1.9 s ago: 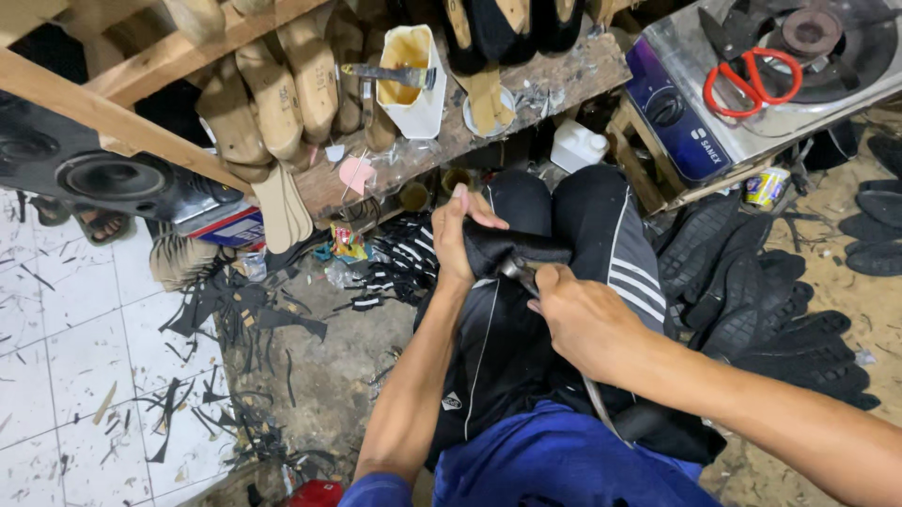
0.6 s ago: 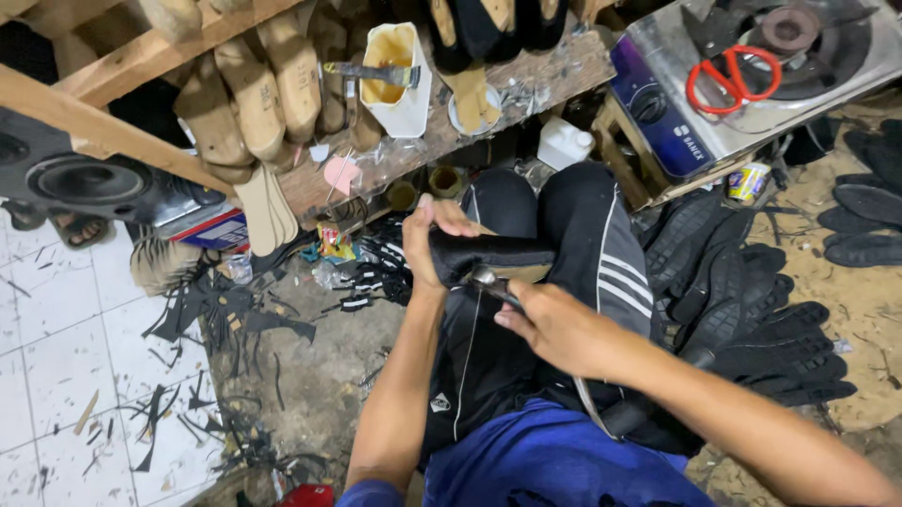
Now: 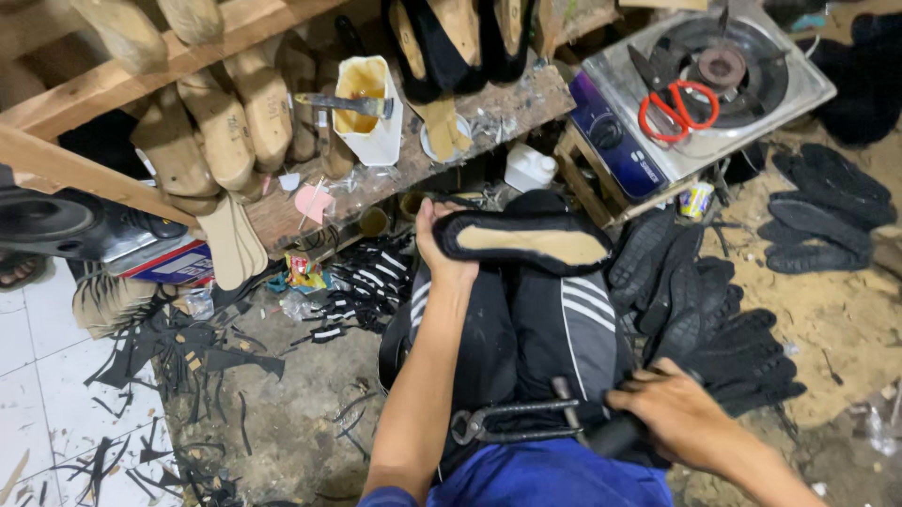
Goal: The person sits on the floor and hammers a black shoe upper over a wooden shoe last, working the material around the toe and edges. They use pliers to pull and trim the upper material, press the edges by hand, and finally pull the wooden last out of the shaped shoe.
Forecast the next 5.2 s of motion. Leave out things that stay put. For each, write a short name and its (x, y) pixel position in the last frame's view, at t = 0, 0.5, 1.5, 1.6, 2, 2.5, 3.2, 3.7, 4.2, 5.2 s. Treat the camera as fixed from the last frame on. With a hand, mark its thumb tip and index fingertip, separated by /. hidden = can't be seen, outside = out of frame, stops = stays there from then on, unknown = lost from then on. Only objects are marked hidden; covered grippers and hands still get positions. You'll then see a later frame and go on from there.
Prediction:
black shoe upper on wooden last: (521, 242) (530, 241) (534, 243) (529, 246) (527, 244) (532, 242) (535, 229) (519, 273) (516, 277) (501, 275)
cobbler's hammer with black handle: (615, 431) (756, 386) (530, 264) (578, 284) (596, 298) (530, 272) (600, 235) (658, 277) (620, 255) (617, 258)
left hand: (421, 200)/(439, 215) (431, 202)/(449, 220) (425, 201)/(447, 221) (428, 202)/(449, 223) (427, 204)/(449, 222) (425, 203)/(448, 222) (447, 220)/(455, 186) (560, 272)/(552, 187) (551, 269)/(539, 207) (541, 262)/(517, 209)
right hand: (649, 430)/(605, 400) (717, 375)/(618, 321) (518, 280)/(524, 270) (532, 280)/(533, 285) (546, 284)/(544, 297) (513, 289)/(518, 280) (577, 245)/(589, 222) (621, 282)/(621, 285) (601, 278)/(604, 261) (591, 279)/(594, 260)

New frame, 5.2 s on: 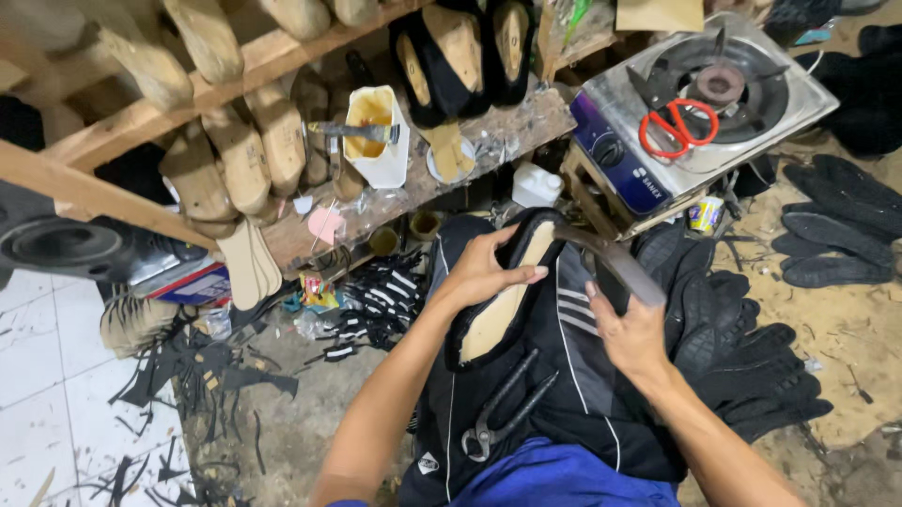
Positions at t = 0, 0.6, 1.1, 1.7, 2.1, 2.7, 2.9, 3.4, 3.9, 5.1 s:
black shoe upper on wooden last: (505, 293) (506, 299) (533, 242) (534, 239) (536, 236) (532, 234) (527, 234) (489, 208) (503, 265) (405, 267)
metal pincer pliers: (505, 410) (505, 410) (505, 410) (505, 410) (505, 410) (505, 410) (505, 410) (505, 410) (505, 410) (485, 410)
cobbler's hammer with black handle: (613, 275) (586, 276) (676, 258) (610, 268) (641, 262) (641, 264) (638, 284) (605, 447) stops
left hand: (543, 279)/(520, 227) (539, 279)/(529, 231) (535, 274)/(557, 205) (535, 272)/(555, 202) (536, 273)/(554, 202) (533, 273)/(549, 203) (537, 270)/(548, 197) (524, 246)/(476, 156) (518, 299)/(478, 201) (407, 240)/(388, 209)
right hand: (593, 295)/(596, 277) (567, 291)/(571, 276) (654, 275)/(658, 257) (591, 289)/(598, 278) (617, 265)/(620, 250) (627, 268)/(618, 285) (619, 300)/(614, 323) (630, 330)/(629, 337) (493, 312)/(513, 223) (495, 401)/(483, 362)

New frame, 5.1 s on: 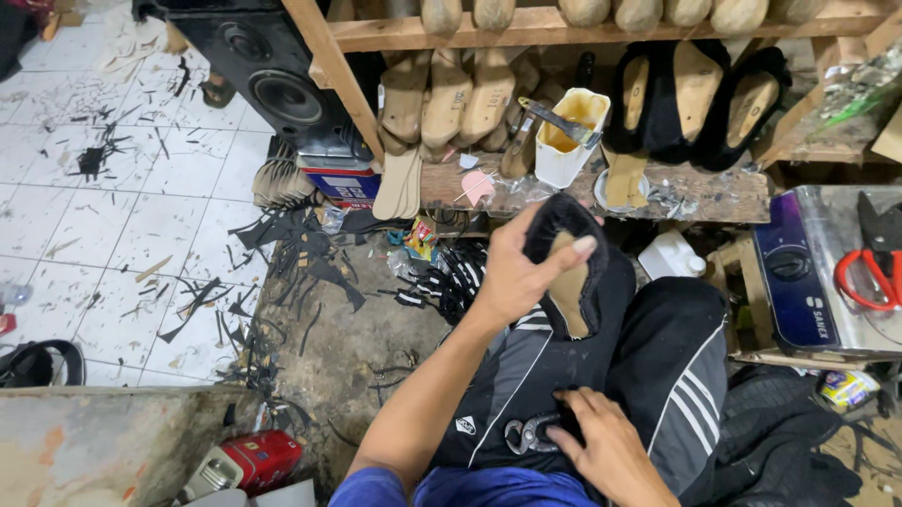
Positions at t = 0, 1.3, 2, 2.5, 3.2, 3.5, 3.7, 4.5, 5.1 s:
black shoe upper on wooden last: (568, 268) (569, 260) (589, 265) (604, 356) (603, 367) (617, 381) (615, 393) (731, 266) (675, 237)
metal pincer pliers: (538, 432) (547, 435) (566, 464) stops
left hand: (587, 246)/(582, 211) (576, 226)/(575, 226) (602, 260)/(598, 239) (553, 263)/(611, 263) (566, 250)/(644, 279) (585, 269)/(682, 307) (586, 279)/(688, 325) (718, 443)/(664, 291) (662, 353)/(622, 253)
right hand: (550, 431)/(560, 390) (542, 465)/(547, 458) (592, 423)/(581, 421) (681, 428)/(612, 383) (598, 457)/(634, 402) (602, 472)/(653, 424) (595, 490)/(649, 447) (635, 367)/(765, 333) (597, 346)/(705, 291)

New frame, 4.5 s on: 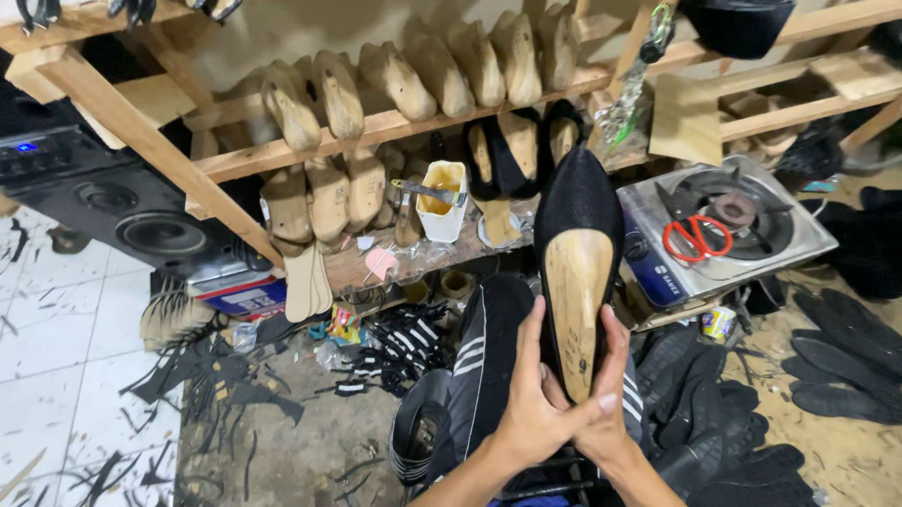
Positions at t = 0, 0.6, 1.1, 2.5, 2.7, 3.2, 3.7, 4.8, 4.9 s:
black shoe upper on wooden last: (578, 268) (537, 257) (568, 307) (501, 435) stops
left hand: (610, 404)/(537, 304) (552, 351)/(501, 283) (539, 386)/(537, 339) (434, 347)/(443, 338) (408, 348)/(408, 345) (418, 326)/(405, 329) (394, 350)/(397, 343) (369, 373)/(349, 360) (397, 367)/(378, 346)
right hand: (541, 370)/(610, 310) (512, 364)/(566, 292) (554, 341)/(564, 303) (549, 402)/(541, 388) (572, 366)/(569, 356) (584, 370)/(581, 363) (575, 368)/(571, 360) (419, 341)/(401, 307) (447, 347)/(419, 327)

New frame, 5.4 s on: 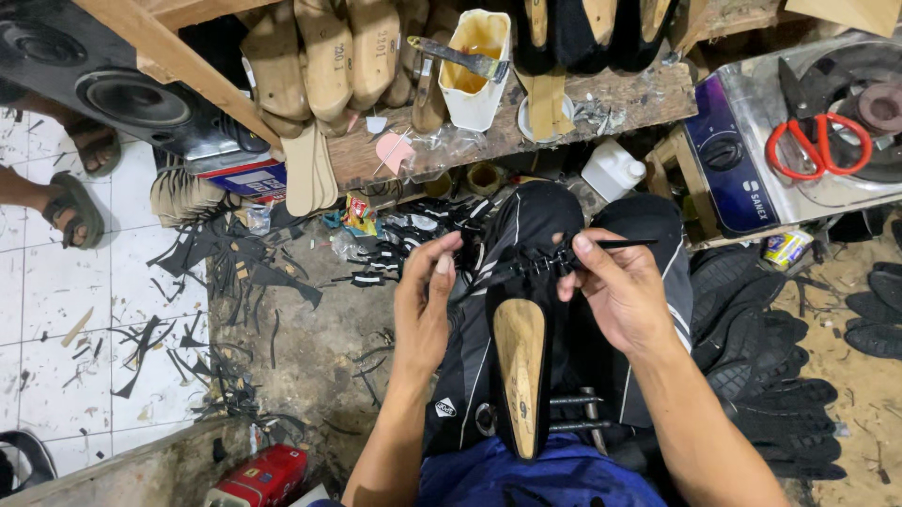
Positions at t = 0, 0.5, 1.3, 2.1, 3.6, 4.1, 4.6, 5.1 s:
black shoe upper on wooden last: (521, 352) (521, 352) (521, 352) (521, 352) (526, 368) (525, 366) (526, 373) (526, 374)
black ruffled decorative strap: (538, 263) (541, 258) (525, 257) (520, 276) (525, 318) (518, 312) (522, 330) (522, 330)
left hand: (444, 260)/(455, 239) (519, 286)/(522, 265) (494, 260)/(490, 246) (483, 277)/(486, 267) (487, 316)/(489, 311) (479, 312)/(481, 310) (480, 328)/(481, 324) (481, 329)/(476, 326)
right hand: (584, 243)/(566, 244) (551, 271)/(550, 256) (582, 271)/(563, 256) (562, 275)/(559, 268) (564, 319)/(568, 317) (557, 310)/(560, 311) (561, 327)/(565, 326) (568, 324)/(578, 324)

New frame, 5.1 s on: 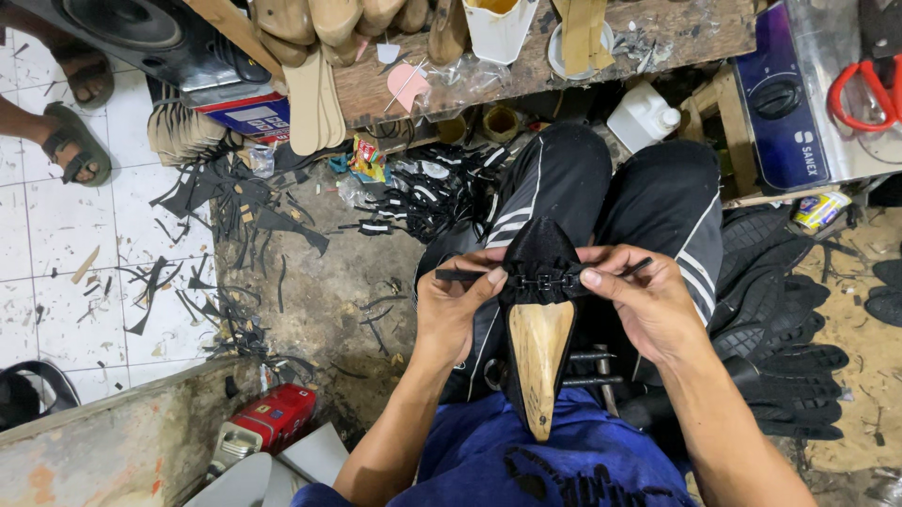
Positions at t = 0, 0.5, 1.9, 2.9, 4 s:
black shoe upper on wooden last: (541, 327) (537, 329) (514, 341) (522, 334) (609, 357)
black ruffled decorative strap: (543, 282) (541, 286) (510, 302) (511, 307) (624, 315)
left hand: (499, 278)/(493, 275) (492, 279)/(490, 281) (475, 273)/(490, 277) (527, 266)/(541, 267) (570, 291)/(571, 301)
right hand: (592, 278)/(603, 277) (596, 282)/(605, 285) (574, 308)/(574, 316) (559, 340)/(508, 265) (637, 214)/(645, 255)

